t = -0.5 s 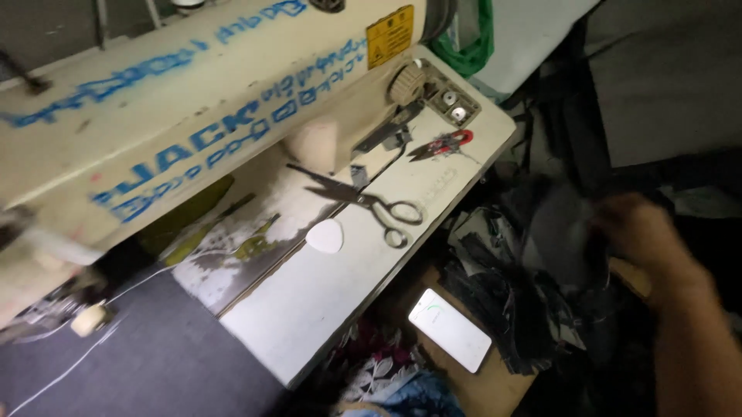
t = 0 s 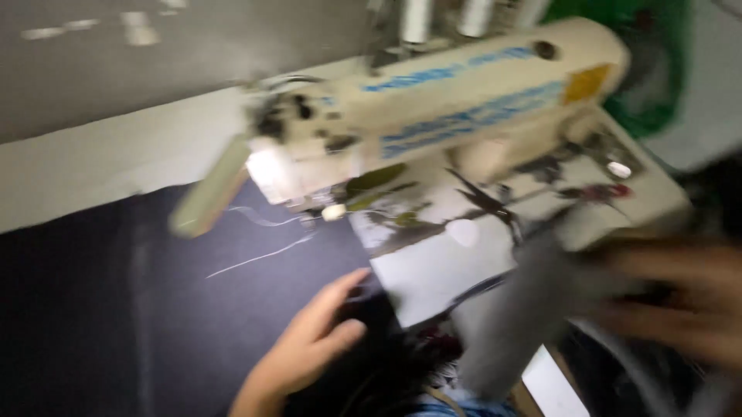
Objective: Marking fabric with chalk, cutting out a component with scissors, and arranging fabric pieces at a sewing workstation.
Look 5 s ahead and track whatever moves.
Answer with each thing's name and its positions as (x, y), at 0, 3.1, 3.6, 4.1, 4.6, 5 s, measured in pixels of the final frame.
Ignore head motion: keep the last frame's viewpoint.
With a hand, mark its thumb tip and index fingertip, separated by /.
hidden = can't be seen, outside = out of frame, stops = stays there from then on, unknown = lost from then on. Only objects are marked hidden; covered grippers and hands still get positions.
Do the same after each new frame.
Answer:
stitched denim pocket piece: (522, 307) (478, 274) (317, 416) (285, 335) (291, 323) (289, 325)
left hand: (352, 321)/(358, 272) (244, 416)/(248, 393) outside (197, 368)/(168, 347) (211, 360)/(184, 352) (215, 360)/(180, 331)
right hand: (545, 310)/(532, 290) (488, 265)/(467, 251) (406, 300)/(396, 291) (336, 300)/(338, 263) (342, 280)/(346, 247) (344, 286)/(345, 254)

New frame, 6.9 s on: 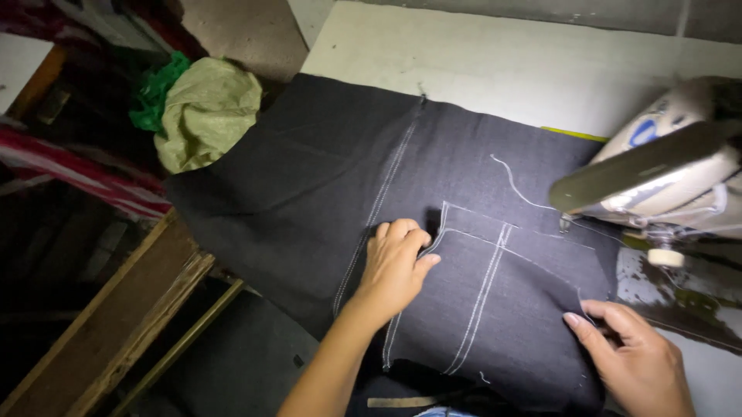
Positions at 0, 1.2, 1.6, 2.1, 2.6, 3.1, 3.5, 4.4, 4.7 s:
stitched denim pocket piece: (489, 315) (476, 285) (478, 283) (487, 291) (483, 287) (482, 290) (471, 301) (451, 290) (451, 290)
stitched denim pocket piece: (512, 237) (496, 196) (491, 196) (493, 201) (494, 197) (496, 200) (487, 209) (466, 210) (466, 210)
white tailor's chalk: outside outside outside outside outside outside outside (566, 259) (560, 252)
left hand: (436, 260)/(427, 247) (408, 275)/(385, 263) (391, 274)/(390, 271) (399, 279)/(395, 281) (405, 270)/(404, 272) (408, 275)/(411, 270) (406, 276)/(419, 245) (536, 318)/(528, 275) (533, 316)/(527, 275)
right hand: (573, 324)/(581, 312) (567, 300)/(578, 294) (562, 302)/(561, 285) (578, 298)/(574, 281) (585, 339)/(589, 324) (577, 357)/(579, 333) outside (555, 254)/(563, 246) (549, 245)/(560, 235)

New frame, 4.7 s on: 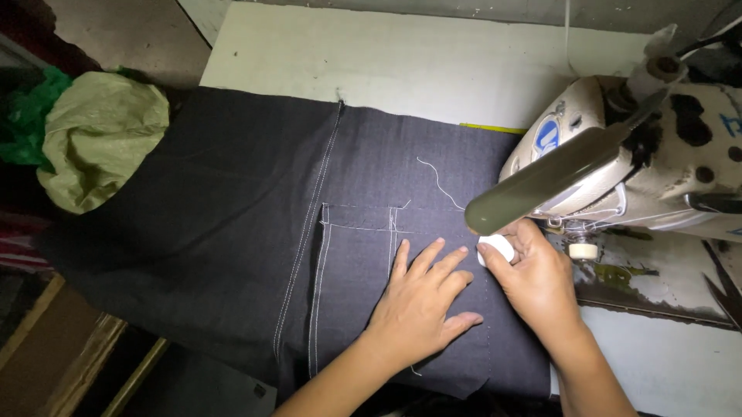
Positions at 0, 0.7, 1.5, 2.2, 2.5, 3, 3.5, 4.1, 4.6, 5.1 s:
white tailor's chalk: (495, 250) (490, 257) (508, 261) (500, 332) (508, 389) (532, 371) (507, 276) (495, 298) (556, 349) hidden
left hand: (479, 323)/(467, 281) (475, 322)/(466, 279) (477, 308)/(470, 278) (465, 298)/(467, 279) (466, 299)/(468, 281) (480, 315)/(485, 324) (389, 309)/(405, 315) (395, 309)/(402, 313) (391, 304)/(401, 293) (324, 297)/(319, 279)
right hand: (484, 248)/(492, 235) (487, 256)/(493, 242) (509, 267)/(519, 242) (500, 343)/(502, 309) (509, 398)/(504, 363) (535, 383)/(532, 347) (508, 285)/(511, 254) (493, 308)/(490, 279) (562, 366)/(561, 326) (612, 329)/(615, 302)

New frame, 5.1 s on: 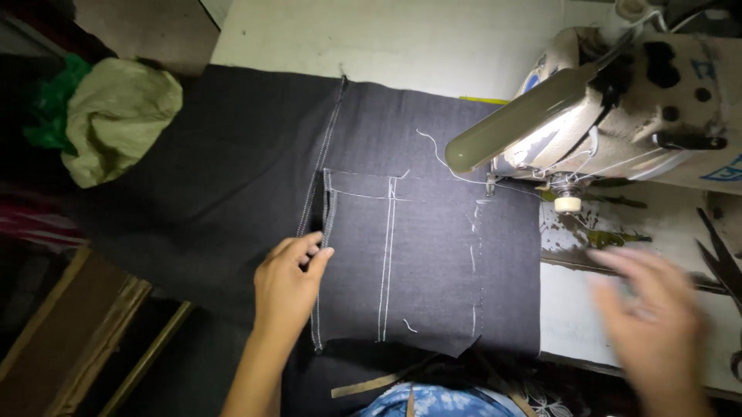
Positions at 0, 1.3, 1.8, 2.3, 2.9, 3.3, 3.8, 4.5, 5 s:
stitched denim pocket piece: (397, 272) (556, 414) outside hidden hidden hidden hidden hidden hidden
stitched denim pocket piece: (400, 189) hidden hidden (414, 262) (412, 329) (405, 280) (403, 256) (410, 275) (407, 273)
white tailor's chalk: hidden (652, 303) (652, 303) (652, 303) (652, 303) (652, 303) (652, 303) (651, 302) (683, 248)
right hand: (600, 282)/(603, 256) outside outside unknown

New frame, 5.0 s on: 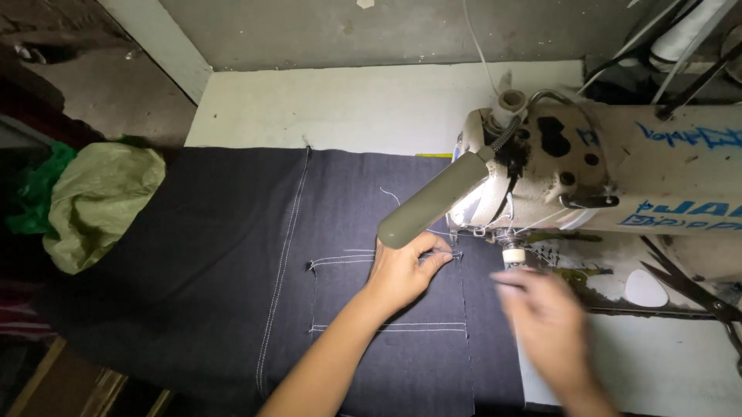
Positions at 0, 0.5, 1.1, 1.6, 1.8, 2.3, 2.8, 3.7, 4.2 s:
left hand: (449, 254)/(445, 253) (446, 247)/(444, 244) (444, 244)/(445, 242) (447, 245)/(445, 247) (449, 247)/(447, 248) (450, 245)/(440, 249) (460, 325)/(456, 274) (335, 267)/(322, 255) (364, 287)/(378, 284)
right hand: (509, 290)/(505, 277) (451, 266)/(468, 247) (461, 355)/(479, 321) (463, 363)/(460, 350) (466, 366)/(460, 346) (464, 368)/(460, 346) (472, 296)/(461, 282) (445, 298)/(448, 265) (445, 296)/(447, 263)

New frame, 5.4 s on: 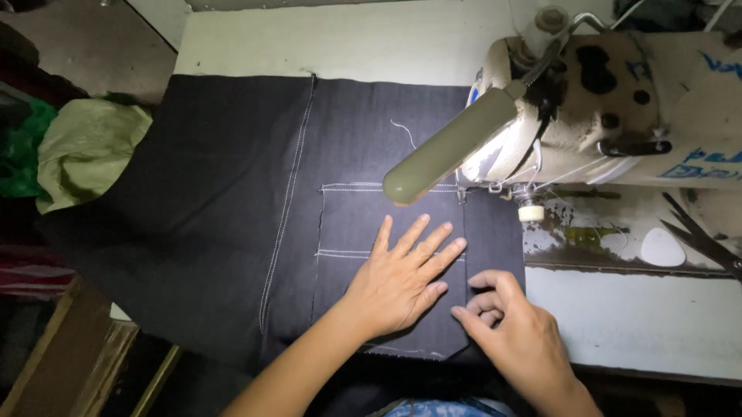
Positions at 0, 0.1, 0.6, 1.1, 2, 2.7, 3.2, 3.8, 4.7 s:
large dark denim panel: (278, 220) (278, 220) (278, 220) (278, 220) (278, 220) (278, 220) (278, 220) (278, 220) (294, 176)
stitched denim pocket piece: (390, 266) (389, 268) (390, 270) (390, 273) (392, 276) (392, 277) (391, 275) (391, 271) (396, 204)
left hand: (446, 286)/(461, 244) (448, 288)/(465, 251) (410, 356)/(448, 350) (457, 325)/(472, 288) (437, 362)/(441, 348) (436, 353)/(439, 357) (450, 358)/(447, 332) (462, 305)/(466, 250) (428, 199)/(435, 163)
right hand: (455, 317)/(471, 292) (456, 320)/(464, 303) (468, 350)/(462, 333) (484, 385)/(477, 376) (473, 354)/(464, 333) (469, 347)/(465, 337) (473, 352)/(468, 342) (472, 358)/(466, 341) (476, 280)/(465, 260)

